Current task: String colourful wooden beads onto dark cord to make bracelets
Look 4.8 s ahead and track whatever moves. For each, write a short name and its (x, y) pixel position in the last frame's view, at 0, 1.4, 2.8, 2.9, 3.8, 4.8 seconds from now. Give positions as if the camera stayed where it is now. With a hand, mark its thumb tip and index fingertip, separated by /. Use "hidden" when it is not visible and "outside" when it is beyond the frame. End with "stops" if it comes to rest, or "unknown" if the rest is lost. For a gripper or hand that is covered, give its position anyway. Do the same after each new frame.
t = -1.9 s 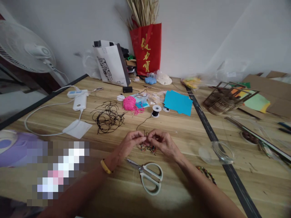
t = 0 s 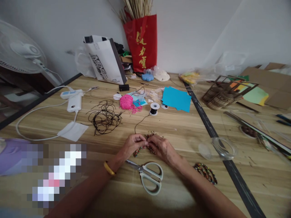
strand of colourful wooden beads: (137, 151) (136, 136) (141, 148) (142, 150) (142, 152) (138, 137)
left hand: (150, 144)/(146, 144) (127, 124)/(126, 125) (146, 142)/(146, 144) (149, 145)/(148, 146) (150, 146)/(147, 147) (132, 128)/(130, 129)
right hand: (149, 144)/(147, 147) (161, 143)/(160, 147) (151, 145)/(151, 149) (150, 146)/(150, 149) (151, 146)/(149, 147) (162, 135)/(160, 137)

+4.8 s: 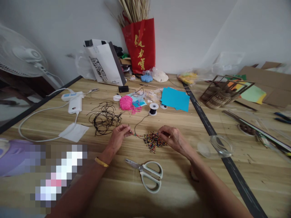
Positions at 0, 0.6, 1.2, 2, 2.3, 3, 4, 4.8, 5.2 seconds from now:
strand of colourful wooden beads: (138, 136) (137, 152) (139, 156) (143, 157) (143, 157) (143, 157) (146, 159) stops
left hand: (132, 128)/(129, 129) (141, 137)/(139, 138) (151, 148)/(147, 144) (153, 154)/(152, 152) (153, 154)/(152, 153) (152, 152)/(153, 151) (141, 155)/(143, 155) (145, 150)/(150, 149) (145, 149)/(149, 150)
right hand: (161, 134)/(159, 136) (152, 149)/(151, 153) (150, 150)/(149, 148) (154, 151)/(156, 153) (155, 151)/(155, 153) (155, 150)/(154, 153) (156, 147)/(154, 149) stops

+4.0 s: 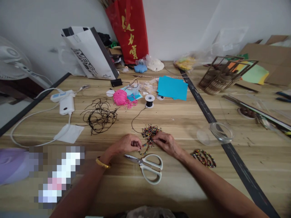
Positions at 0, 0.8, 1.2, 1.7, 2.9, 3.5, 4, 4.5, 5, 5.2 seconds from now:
left hand: (140, 150)/(142, 149) (144, 144)/(149, 143) (143, 144)/(148, 144) (143, 144)/(148, 145) (143, 145)/(146, 146) (143, 147)/(145, 147) (142, 147)/(145, 147) (141, 147)/(142, 149) stops

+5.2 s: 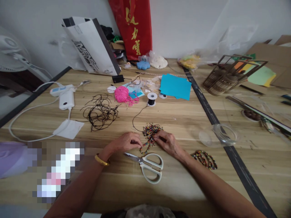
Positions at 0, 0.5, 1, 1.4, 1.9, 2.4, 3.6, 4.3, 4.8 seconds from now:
strand of colourful wooden beads: (144, 153) (144, 153) (145, 152) (145, 152) (145, 152) (146, 150) (148, 149) (149, 146) (149, 145)
left hand: (141, 147)/(142, 149) (141, 148)/(142, 151) (139, 150)/(142, 151) (138, 148)/(142, 152) (139, 151)/(141, 153) (142, 152)/(142, 154) (146, 151)/(144, 153) stops

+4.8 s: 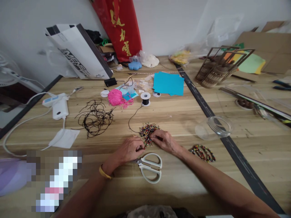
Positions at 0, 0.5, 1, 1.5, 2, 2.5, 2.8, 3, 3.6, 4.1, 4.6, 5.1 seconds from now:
left hand: (143, 150)/(142, 150) (146, 149)/(143, 149) (145, 148)/(144, 149) (145, 148)/(146, 147) (146, 148)/(147, 148) (146, 147)/(149, 145) (146, 147)/(149, 145) (146, 147)/(149, 145) (147, 146)/(149, 145) (147, 146)/(150, 142) stops

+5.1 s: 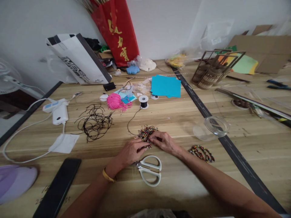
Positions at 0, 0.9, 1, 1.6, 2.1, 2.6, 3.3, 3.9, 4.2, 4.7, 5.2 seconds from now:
strand of colourful wooden beads: (149, 147) (148, 147) (144, 151) (139, 154) (138, 154) (139, 154) (138, 154) (141, 154) stops
left hand: (146, 148)/(150, 145) (146, 147)/(147, 145) (146, 145)/(146, 144) (146, 147)/(145, 148) (144, 144)/(142, 143) (141, 141)/(138, 141) (141, 141)/(139, 142) (143, 144)/(143, 142) (143, 144)/(144, 146) stops
right hand: (151, 140)/(150, 142) (151, 140)/(150, 142) (150, 141)/(149, 143) (147, 146)/(145, 146) (149, 144)/(146, 140) (154, 147)/(153, 150) (151, 153)/(151, 156) (145, 144)/(147, 143) stops

